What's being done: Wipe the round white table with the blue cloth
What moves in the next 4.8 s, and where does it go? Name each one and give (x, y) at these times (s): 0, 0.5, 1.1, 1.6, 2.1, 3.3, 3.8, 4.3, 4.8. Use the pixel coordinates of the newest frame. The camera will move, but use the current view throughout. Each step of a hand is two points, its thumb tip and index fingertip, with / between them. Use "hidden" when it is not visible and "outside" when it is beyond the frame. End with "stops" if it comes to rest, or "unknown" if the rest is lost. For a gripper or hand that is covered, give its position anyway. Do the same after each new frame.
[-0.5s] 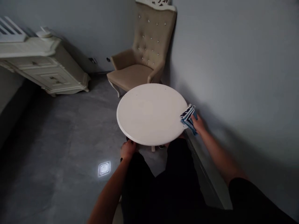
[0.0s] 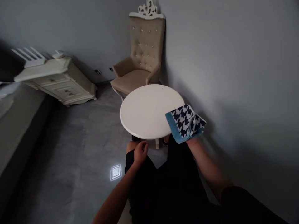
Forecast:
blue houndstooth cloth: (178, 121) (171, 134) (176, 134) (177, 124) (178, 116) (151, 87) (124, 108) (159, 129) (179, 105)
left hand: (147, 143)/(147, 142) (162, 137)/(163, 137) (171, 133)/(169, 133) (169, 140)/(165, 137) (144, 143)/(145, 143) (127, 138)/(130, 139) (123, 140)/(127, 139) unknown

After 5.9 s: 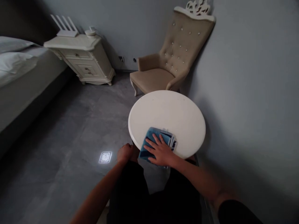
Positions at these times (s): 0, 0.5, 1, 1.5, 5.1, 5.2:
blue houndstooth cloth: (157, 146) (197, 119) (154, 100) (175, 142) (200, 139) (199, 140)
right hand: (148, 158)/(144, 145) (187, 114)/(191, 110) (144, 99)/(147, 94) (165, 145)/(163, 135) (191, 133)/(197, 128) (191, 133)/(197, 128)

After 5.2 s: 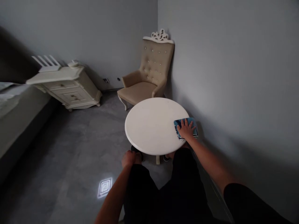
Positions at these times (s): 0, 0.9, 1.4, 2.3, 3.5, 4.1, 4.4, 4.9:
blue houndstooth cloth: (186, 128) (183, 113) (160, 101) (176, 105) (183, 111) (131, 127) (155, 119) (176, 121)
right hand: (178, 125)/(182, 120) (176, 109)/(180, 106) (152, 99)/(156, 97) (171, 100)/(175, 99) (175, 108)/(178, 105) (121, 130)/(122, 123) (147, 120)/(149, 114) (167, 118)/(172, 114)

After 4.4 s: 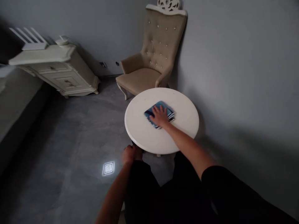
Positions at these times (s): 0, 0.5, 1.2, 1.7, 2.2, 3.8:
blue houndstooth cloth: (159, 114) (184, 118) (174, 123) (166, 127) (169, 138) hidden
right hand: (150, 116)/(152, 108) (173, 114)/(179, 110) (164, 125)/(166, 116) (155, 131)/(159, 121) (160, 143)/(159, 131) unknown

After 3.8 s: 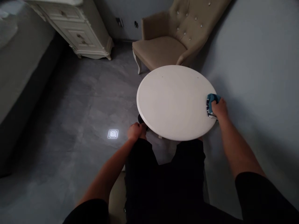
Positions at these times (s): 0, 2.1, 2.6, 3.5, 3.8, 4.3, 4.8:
blue houndstooth cloth: hidden hidden (156, 71) (210, 116) (209, 92) (163, 75) (166, 126)

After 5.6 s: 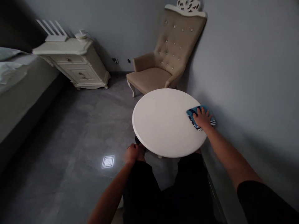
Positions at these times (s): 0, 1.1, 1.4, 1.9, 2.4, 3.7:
blue houndstooth cloth: (200, 118) (173, 142) (200, 128) (178, 97) (139, 115) (155, 116)
right hand: (194, 113)/(198, 109) (166, 148)/(161, 136) (192, 126)/(194, 119) (170, 94)/(174, 90) (131, 119)/(131, 112) (148, 119)/(149, 110)

